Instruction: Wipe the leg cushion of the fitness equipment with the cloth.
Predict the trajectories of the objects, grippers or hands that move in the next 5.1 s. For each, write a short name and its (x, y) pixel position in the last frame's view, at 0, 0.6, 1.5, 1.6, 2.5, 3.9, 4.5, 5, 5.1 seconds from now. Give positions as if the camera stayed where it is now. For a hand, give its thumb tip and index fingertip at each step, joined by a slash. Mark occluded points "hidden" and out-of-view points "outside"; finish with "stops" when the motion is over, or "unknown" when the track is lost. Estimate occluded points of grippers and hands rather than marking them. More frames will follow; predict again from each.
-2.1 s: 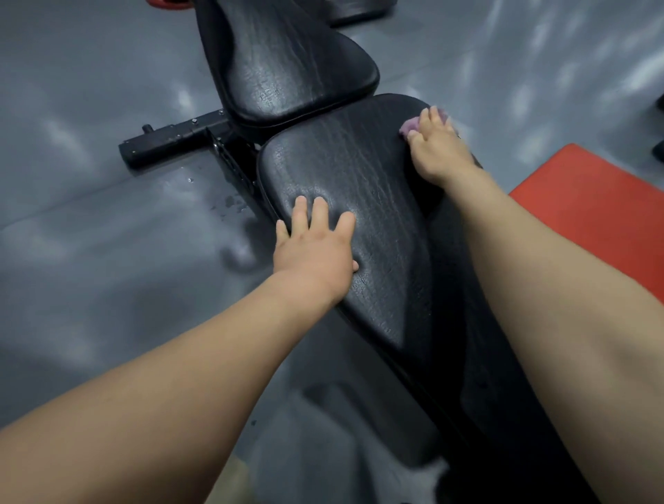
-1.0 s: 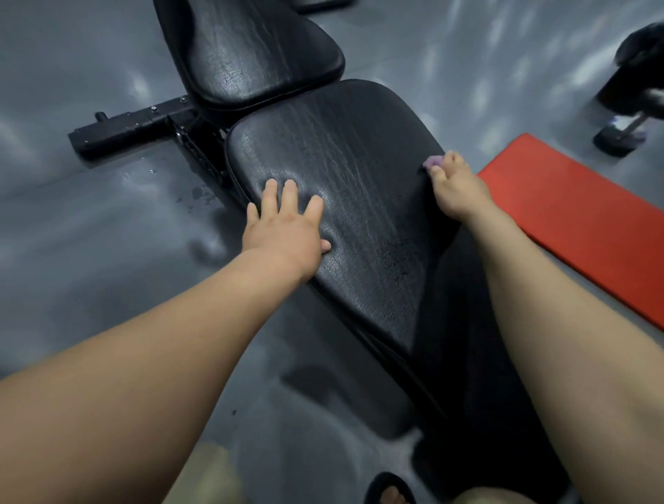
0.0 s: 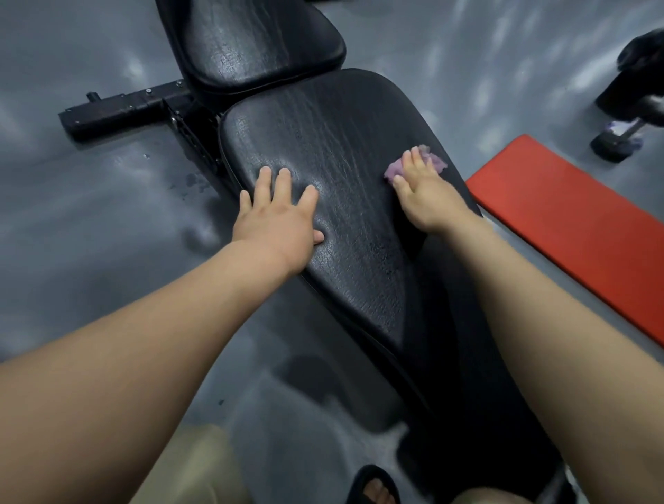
purple cloth: (414, 164) (398, 138) (398, 204) (398, 230) (424, 207) (291, 185) (311, 235) (424, 338) (425, 337)
left hand: (321, 225)/(310, 185) (320, 225)/(307, 183) (321, 226)/(308, 186) (321, 225)/(308, 186) (320, 225)/(308, 191) (212, 228)/(213, 206) (265, 221)/(250, 251) (358, 300)/(363, 293) (359, 307)/(361, 301)
right hand: (397, 177)/(410, 153) (383, 147)/(394, 125) (382, 226)/(390, 192) (382, 256)/(387, 219) (406, 226)/(415, 196) (276, 215)/(281, 178) (304, 278)/(298, 238) (418, 376)/(411, 327) (420, 376)/(412, 326)

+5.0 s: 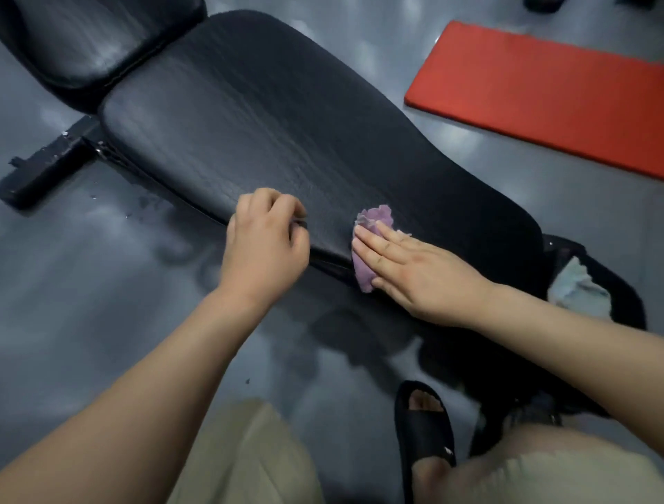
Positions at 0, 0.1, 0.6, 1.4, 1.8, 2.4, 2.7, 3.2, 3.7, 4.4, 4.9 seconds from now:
purple cloth: (369, 241) (370, 240) (331, 150) (375, 165) (371, 117) (350, 86) (403, 124) (416, 134) (440, 168) (405, 159) (388, 154)
left hand: (290, 230)/(295, 223) (292, 235)/(298, 231) (291, 234)/(301, 230) (333, 217)/(332, 212) (341, 228)/(338, 218) (357, 229)/(338, 215) (361, 237)/(338, 217) (362, 241)/(335, 215) (359, 246)/(333, 215) (358, 249)/(334, 214) (356, 251)/(333, 216)
right hand: (375, 276)/(357, 238) (375, 275)/(357, 236) (323, 178)/(320, 141) (366, 194)/(364, 157) (370, 131)/(378, 102) (355, 94)/(362, 72) (408, 132)/(400, 135) (421, 135)/(412, 137) (444, 174)/(444, 163) (396, 181)/(400, 150) (380, 176)/(383, 144)

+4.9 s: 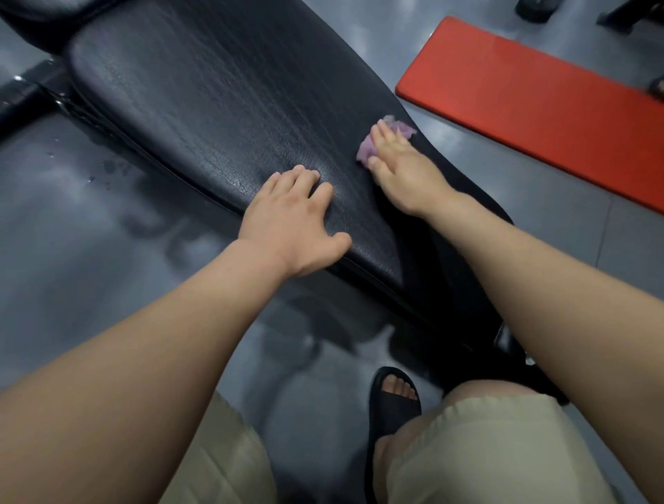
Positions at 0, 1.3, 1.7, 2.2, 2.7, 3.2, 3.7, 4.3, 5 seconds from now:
purple cloth: (382, 139) (379, 232) (323, 176) (288, 188) (354, 235) (416, 229) (426, 236) (430, 208) (424, 185)
left hand: (344, 234)/(321, 197) (327, 234)/(320, 195) (281, 231)/(280, 216) (231, 221)/(235, 204) (296, 211)/(296, 201) (355, 236)/(358, 223) (362, 229)/(356, 221) (375, 218)/(363, 215) (382, 223)/(381, 206)
right hand: (371, 161)/(377, 128) (376, 268)/(369, 227) (317, 208)/(311, 171) (289, 224)/(278, 184) (359, 271)/(343, 233) (409, 256)/(403, 221) (419, 262)/(417, 228) (428, 215)/(436, 196) (421, 197)/(420, 196)

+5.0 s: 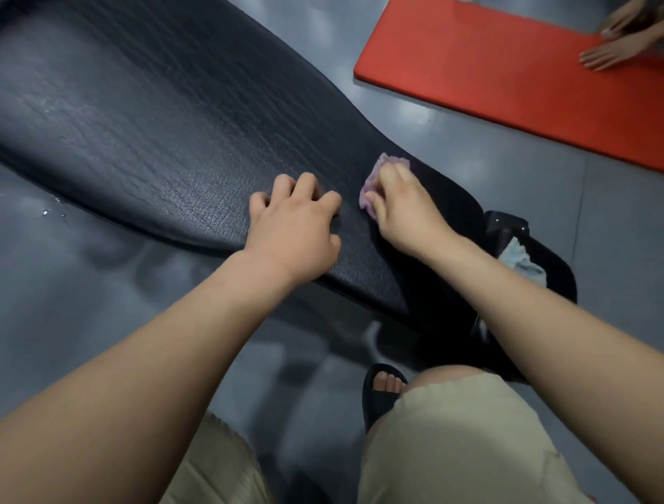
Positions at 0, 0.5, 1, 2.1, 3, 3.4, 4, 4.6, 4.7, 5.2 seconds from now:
purple cloth: (377, 181) (367, 182) (395, 175) (413, 170) (456, 261) (465, 200) (448, 198) (441, 195) (428, 222) (423, 204)
left hand: (333, 230)/(331, 211) (339, 235)/(332, 212) (373, 245)/(375, 212) (378, 256)/(377, 219) stops
right hand: (375, 193)/(375, 192) (372, 178)/(378, 179) (402, 171)/(399, 176) (420, 165)/(421, 164) (462, 262)/(468, 261) (472, 196)/(482, 197) (464, 184)/(473, 189) (455, 181)/(467, 183) (440, 209)/(451, 213) (433, 189)/(444, 193)

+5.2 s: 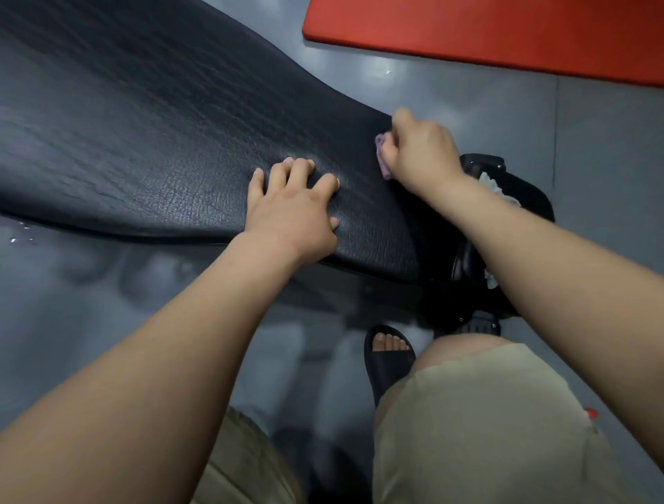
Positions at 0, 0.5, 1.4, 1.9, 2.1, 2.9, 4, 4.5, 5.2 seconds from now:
purple cloth: (383, 154) (386, 164) (398, 273) (406, 280) (419, 233) (424, 143) (264, 168) (249, 192) (471, 187)
left hand: (338, 214)/(335, 179) (335, 214)/(334, 174) (332, 213)/(333, 174) (331, 212)/(332, 173) (332, 213)/(333, 174) (334, 213)/(334, 172) (210, 222)/(202, 206) (176, 213)/(188, 199) (464, 171)/(454, 175)
right hand: (389, 135)/(403, 138) (393, 147)/(406, 146) (399, 255)/(416, 263) (410, 265)/(421, 273) (428, 216)/(435, 218) (435, 131)/(448, 130) (257, 147)/(280, 148) (240, 171)/(263, 171) (495, 146)/(458, 166)

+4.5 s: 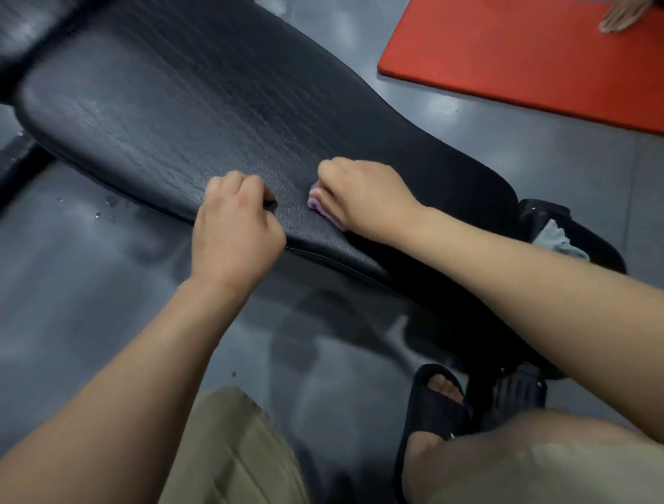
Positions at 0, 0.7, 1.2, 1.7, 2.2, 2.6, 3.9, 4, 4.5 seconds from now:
purple cloth: (321, 205) (540, 232) (643, 258) (663, 289) (597, 249) (590, 271) (544, 235) (533, 280) (546, 261)
pale grey-blue cloth: (558, 241) (558, 241) (558, 241) (614, 285) (595, 219) (556, 200) (546, 205) (547, 205) (552, 212)
left hand: (255, 214)/(266, 203) (535, 216)/(523, 218) (630, 236)/(635, 250) (570, 259)/(580, 258) (576, 190)/(565, 206) (538, 202)/(536, 199) (532, 203)/(534, 203) (533, 205)/(535, 204) (534, 212)/(540, 207)
right hand: (316, 185)/(337, 188) (571, 195)/(527, 210) (635, 260)/(643, 256) outside (602, 264)/(612, 239) (586, 286)/(587, 259) (544, 246)/(532, 223) (533, 295)/(518, 268) (539, 278)/(538, 246)

